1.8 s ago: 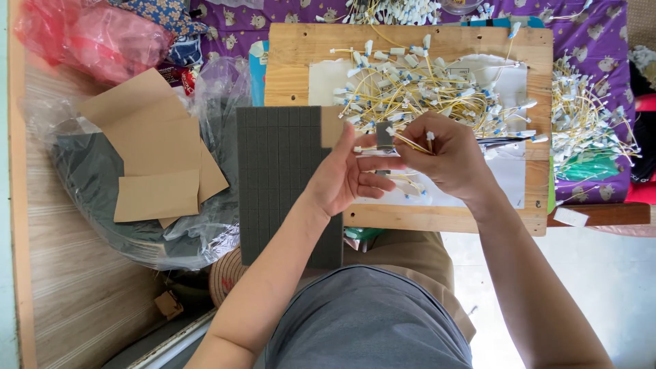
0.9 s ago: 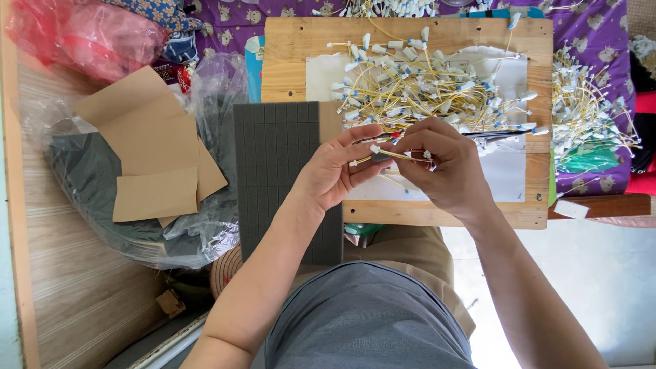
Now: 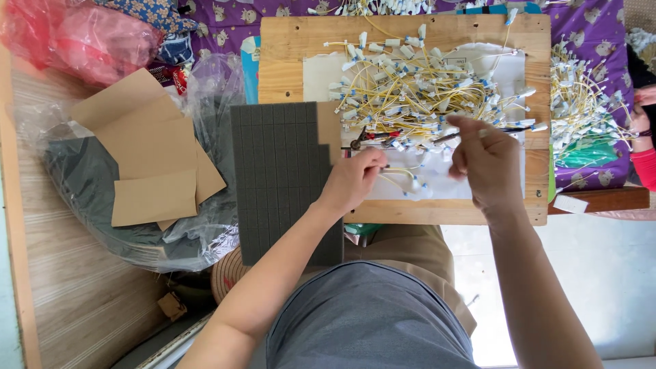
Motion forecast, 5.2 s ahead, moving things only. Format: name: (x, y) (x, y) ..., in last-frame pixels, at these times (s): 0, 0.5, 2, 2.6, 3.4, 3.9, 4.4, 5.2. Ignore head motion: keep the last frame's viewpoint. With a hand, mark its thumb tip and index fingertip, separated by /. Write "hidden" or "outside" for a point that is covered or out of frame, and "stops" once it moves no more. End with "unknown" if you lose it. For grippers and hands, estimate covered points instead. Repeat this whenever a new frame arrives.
yellow wire with white connectors: hidden (403, 144) (387, 136) (387, 138) (385, 142) (386, 143) (392, 155) (386, 159)
small gray foam piece: hidden hidden (327, 157) (336, 157) (381, 150) (382, 140) (383, 157) hidden
yellow wire with white connectors: hidden hidden (407, 132) (405, 132) hidden hidden (421, 158) (417, 194)
left hand: (378, 169)/(386, 161) (390, 145)/(392, 129) (320, 165)/(322, 153) (339, 165)/(325, 164) (380, 151)/(375, 151) (370, 144)/(395, 160) (389, 168)/(388, 145) (389, 168)/(387, 147)
right hand: (456, 124)/(443, 145) (402, 154)/(399, 153) (386, 141)/(393, 133) (388, 149)/(393, 139) (387, 149)/(391, 139) (398, 135)/(398, 133) (396, 155)/(397, 152) (404, 157)/(394, 160)

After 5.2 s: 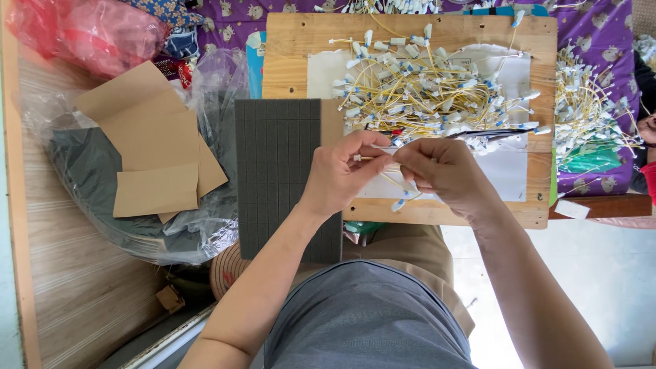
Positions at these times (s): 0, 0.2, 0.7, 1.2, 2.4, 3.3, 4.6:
yellow wire with white connectors: (387, 155) (396, 168) hidden hidden hidden hidden hidden
yellow wire with white connectors: (418, 191) (407, 182) (380, 162) (378, 132) (381, 135) (388, 136) (396, 155)
small gray foam piece: hidden hidden hidden hidden (379, 145) (382, 140) (391, 153)
left hand: (391, 164)/(389, 142) (386, 158)/(388, 151) (398, 166)/(396, 149) (363, 131)/(357, 134) (377, 155)/(371, 153) (388, 150)/(397, 173) (392, 166)/(394, 128)
right hand: (406, 153)/(396, 156) (462, 121)/(447, 115) (370, 163)/(390, 100) (391, 136)/(389, 130) (391, 140)/(389, 132) (399, 133)/(393, 129) (403, 163)/(403, 162)

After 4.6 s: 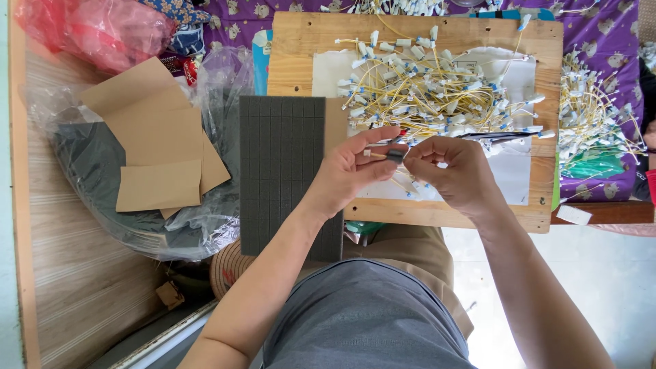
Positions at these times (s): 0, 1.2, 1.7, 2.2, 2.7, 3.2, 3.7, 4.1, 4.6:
yellow wire with white connectors: hidden (353, 87) (391, 28) (382, 130) (390, 136) (393, 138) (390, 155) (399, 156) (400, 164)
small gray foam piece: hidden hidden (332, 177) (344, 194) (389, 146) (393, 145) (386, 139) (390, 150) (393, 162)
left hand: (396, 167)/(398, 130) (336, 187)/(341, 171) (335, 211)/(337, 193) (345, 201)/(338, 195) (391, 156)/(384, 153) (392, 143)/(385, 148) (346, 125)/(395, 145) (390, 159)/(390, 135) (398, 187)/(385, 112)
right hand: (407, 165)/(407, 164) (358, 95)/(351, 94) (394, 19)/(387, 3) (391, 134)/(382, 131) (406, 140)/(394, 129) (405, 141)/(393, 131) (401, 156)/(404, 153) (404, 161)/(406, 161) (410, 168)/(409, 170)

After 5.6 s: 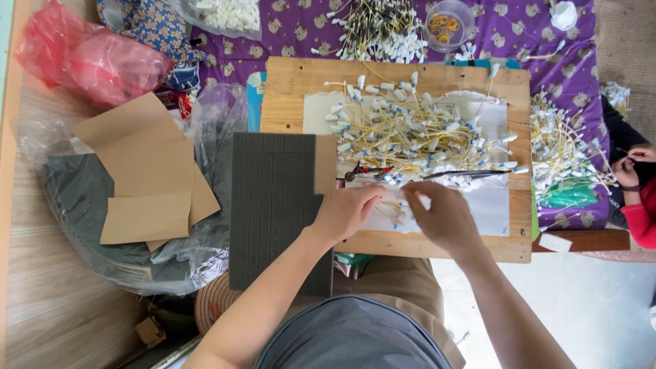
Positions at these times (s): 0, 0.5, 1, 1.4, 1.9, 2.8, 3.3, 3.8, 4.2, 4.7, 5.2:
bunch of yellow wires: hidden hidden hidden hidden (462, 133) (450, 128) (456, 122) (439, 128) (449, 133) (498, 96) (549, 76)
small gray foam piece: hidden hidden hidden hidden hidden (320, 201) (323, 201) (382, 121) (383, 112) (342, 105) (341, 109)
left hand: (374, 200)/(386, 194) (320, 210)/(325, 202) (317, 217)/(324, 193) (320, 213)/(319, 202) (323, 211)/(317, 209) (326, 211)/(318, 208) (333, 199)/(317, 195) (399, 129)/(370, 123) (396, 115)/(367, 116) (356, 106)/(327, 112) (357, 112)/(326, 118)
right hand: (408, 190)/(403, 188) (430, 244)/(455, 214) (422, 248)/(457, 216) (425, 247)/(454, 214) (458, 141)/(447, 132) (448, 133)/(437, 133) (446, 129)/(443, 137) (426, 139)/(416, 127) (428, 137)/(418, 142) (484, 84)/(466, 72) (520, 65)/(499, 54)

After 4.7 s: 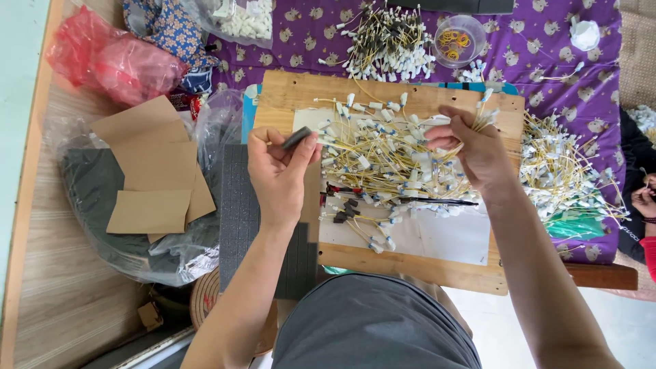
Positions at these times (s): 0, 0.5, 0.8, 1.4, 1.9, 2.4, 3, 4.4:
bunch of yellow wires: (469, 131) (511, 118) (474, 131) (392, 188) (367, 190) (366, 187) (370, 183) (386, 201)
small gray foam piece: (296, 137) (293, 142) (315, 141) (314, 166) (302, 181) (331, 205) (347, 196) (352, 204)
yellow wire with white connectors: hidden hidden hidden hidden (342, 191) (342, 190) (347, 190) (354, 201)
left hand: (310, 139)/(282, 143) (308, 145)/(279, 149) (330, 154)/(298, 146) (329, 169)/(302, 168) (315, 183)/(294, 185) (324, 211)/(316, 199) (344, 203)/(338, 203) (343, 204)/(351, 191)
right hand: (456, 119)/(441, 105) (484, 105)/(465, 93) (448, 127)/(427, 108) (369, 184)/(355, 181) (350, 196)/(352, 178) (352, 197)/(349, 184) (352, 197)/(351, 182) (362, 205)/(361, 199)

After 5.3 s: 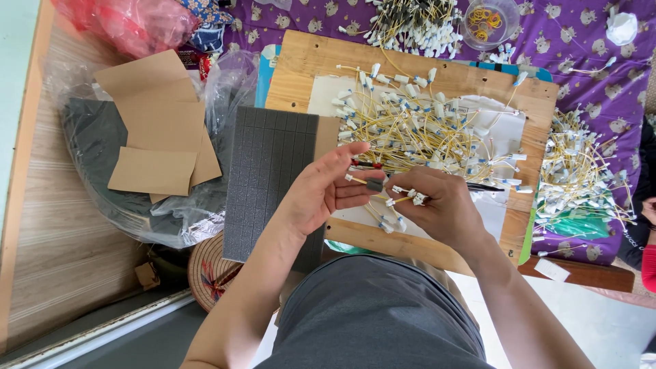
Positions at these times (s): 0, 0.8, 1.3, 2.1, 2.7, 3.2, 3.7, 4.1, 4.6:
bunch of yellow wires: (410, 197) (436, 191) (397, 193) (390, 164) (392, 171) (398, 164) (394, 160) (398, 158) (399, 158)
yellow wire with white connectors: (373, 184) (382, 195) hidden hidden hidden hidden hidden hidden hidden
small gray foam piece: hidden hidden hidden (311, 206) (343, 187) (361, 178) (366, 174) stops
yellow wire with white connectors: hidden hidden (378, 176) (364, 164) (365, 169) stops
left hand: (349, 160)/(367, 148) (368, 191)/(372, 184) (367, 175)/(366, 171) (308, 217)/(311, 202) (338, 194)/(329, 184) (351, 183)/(350, 181) (358, 179)/(357, 180) (361, 181)/(359, 181) (365, 172)/(361, 178)
right hand: (388, 192)/(385, 183) (412, 175)/(405, 199) (367, 184)/(367, 193) (373, 160)/(375, 160) (369, 170)/(380, 173) (372, 167)/(376, 165) stops

